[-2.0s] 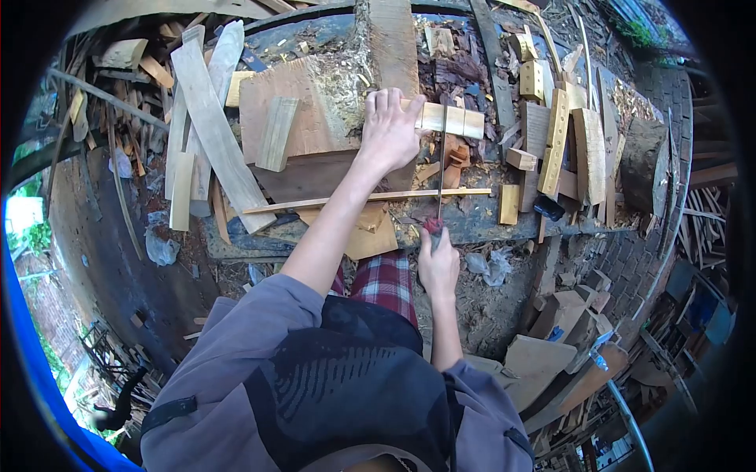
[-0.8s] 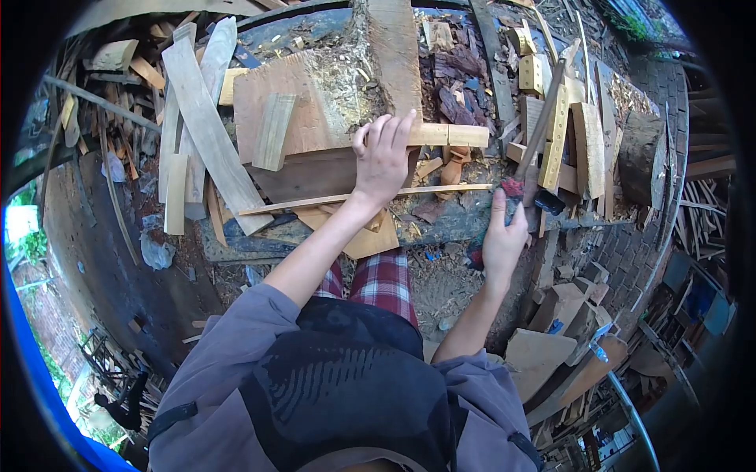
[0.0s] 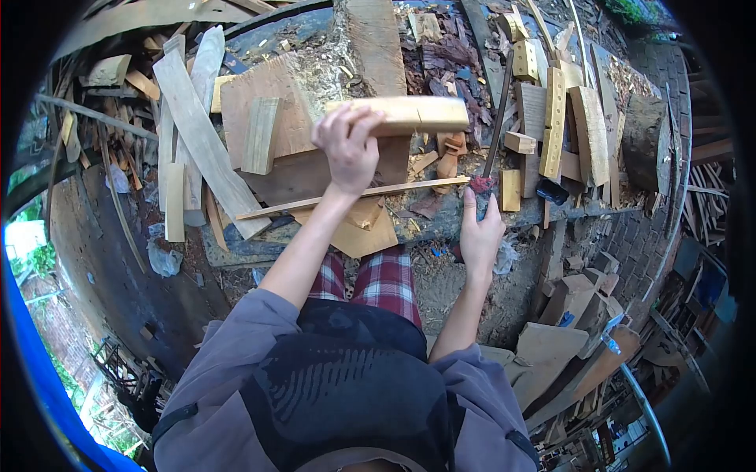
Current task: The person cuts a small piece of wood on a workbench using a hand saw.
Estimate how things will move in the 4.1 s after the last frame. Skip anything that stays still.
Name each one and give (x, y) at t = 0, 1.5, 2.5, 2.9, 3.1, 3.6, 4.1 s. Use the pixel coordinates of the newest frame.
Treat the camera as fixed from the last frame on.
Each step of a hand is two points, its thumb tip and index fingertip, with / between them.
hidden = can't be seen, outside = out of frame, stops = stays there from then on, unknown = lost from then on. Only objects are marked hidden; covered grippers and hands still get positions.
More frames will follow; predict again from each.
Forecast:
hand saw with red and grey handle: (490, 156) (461, 223) (461, 180) (382, 123) (398, 121) (399, 109) (386, 105)
long pale wood block with saw cut: (397, 116) (344, 110) stops
pair of short pale wooden slats: (175, 202) (175, 202) (325, 159) (328, 158) (335, 156) (343, 152) (342, 156)
left hand: (369, 135)/(382, 118) (202, 195)/(167, 196) (322, 158)/(316, 146) (318, 148)/(324, 146) (320, 148)/(322, 148) (322, 144)/(325, 145) (343, 152)/(343, 144)
right hand: (470, 190)/(479, 194) (453, 245)/(473, 239) (437, 206)/(460, 205) (348, 179)/(372, 155) (356, 176)/(377, 151) (369, 170)/(388, 146) (367, 173)/(386, 146)

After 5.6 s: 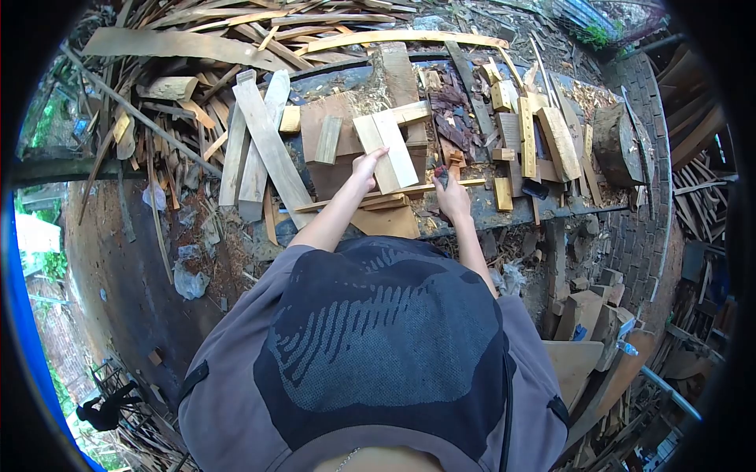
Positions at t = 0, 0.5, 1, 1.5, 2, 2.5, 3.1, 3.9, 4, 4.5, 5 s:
hand saw with red and grey handle: (438, 156) (439, 157) (437, 160) (433, 164) (435, 165) (432, 166) (428, 149) (426, 157) (426, 150) (422, 131) (424, 138)
pair of short pale wooden slats: (385, 151) (318, 146) (274, 169) (284, 179) stops
left hand: (388, 149)/(384, 150) (319, 145)/(308, 150) (275, 178)/(273, 181) (301, 198)/(278, 174) (338, 144)/(315, 119) (385, 132)/(381, 112) (396, 136)/(397, 113) (395, 121)/(394, 109) (395, 118)/(395, 106) (395, 115)/(396, 110) (397, 117)/(399, 115)
right hand: (434, 178)/(448, 173) (435, 183)/(449, 175) (430, 183)/(443, 183) (426, 188)/(439, 187) (430, 190)/(442, 187) (430, 193)/(443, 185) (428, 178)/(442, 171) (426, 186)/(439, 182) (425, 178)/(438, 178) (422, 158)/(433, 163) (423, 165)/(435, 167)

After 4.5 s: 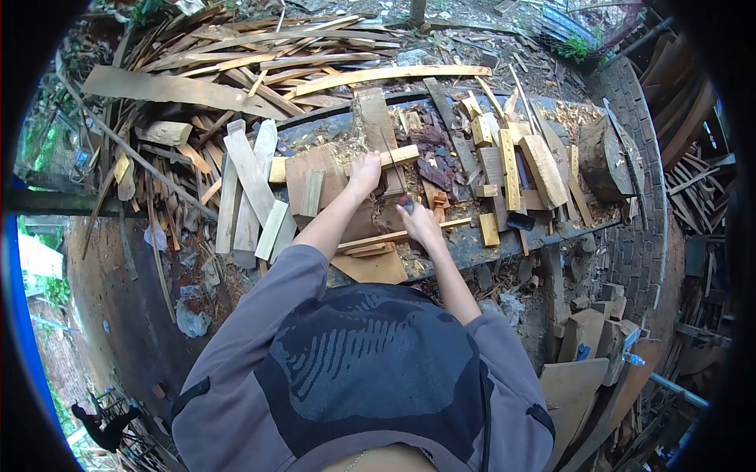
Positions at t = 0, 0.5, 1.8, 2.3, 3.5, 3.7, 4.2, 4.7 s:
hand saw with red and grey handle: (399, 181) (401, 187) (390, 159) (399, 185) (397, 182) (393, 166) (406, 201) (402, 201)
right hand: (400, 207)/(412, 210) (400, 215)/(414, 214) (391, 177)/(403, 178) (401, 209)/(412, 208) (397, 208)/(410, 208) (392, 185)/(405, 188) (404, 225)/(415, 221) (399, 225)/(413, 225)

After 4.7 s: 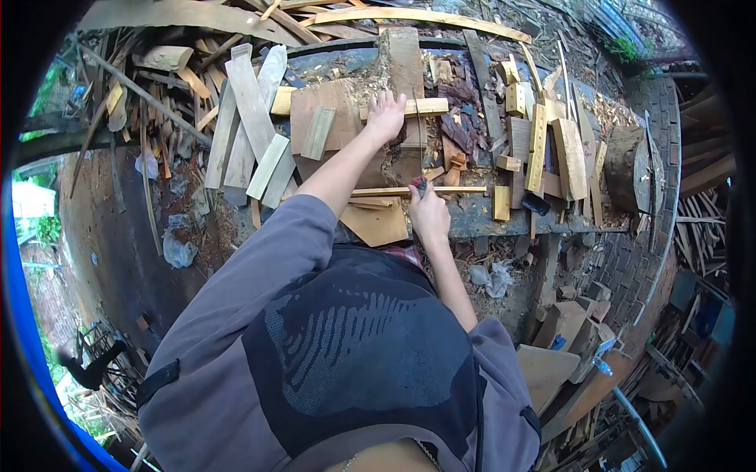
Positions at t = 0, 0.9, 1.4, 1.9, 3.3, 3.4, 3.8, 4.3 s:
hand saw with red and grey handle: (421, 159) (425, 154) (424, 160) (422, 156) (417, 113) stops
right hand: (414, 187)/(428, 188) (420, 176)/(429, 174) (418, 182)/(427, 187) (415, 182)/(427, 182) (414, 140)/(424, 147) (412, 134)/(422, 141) stops

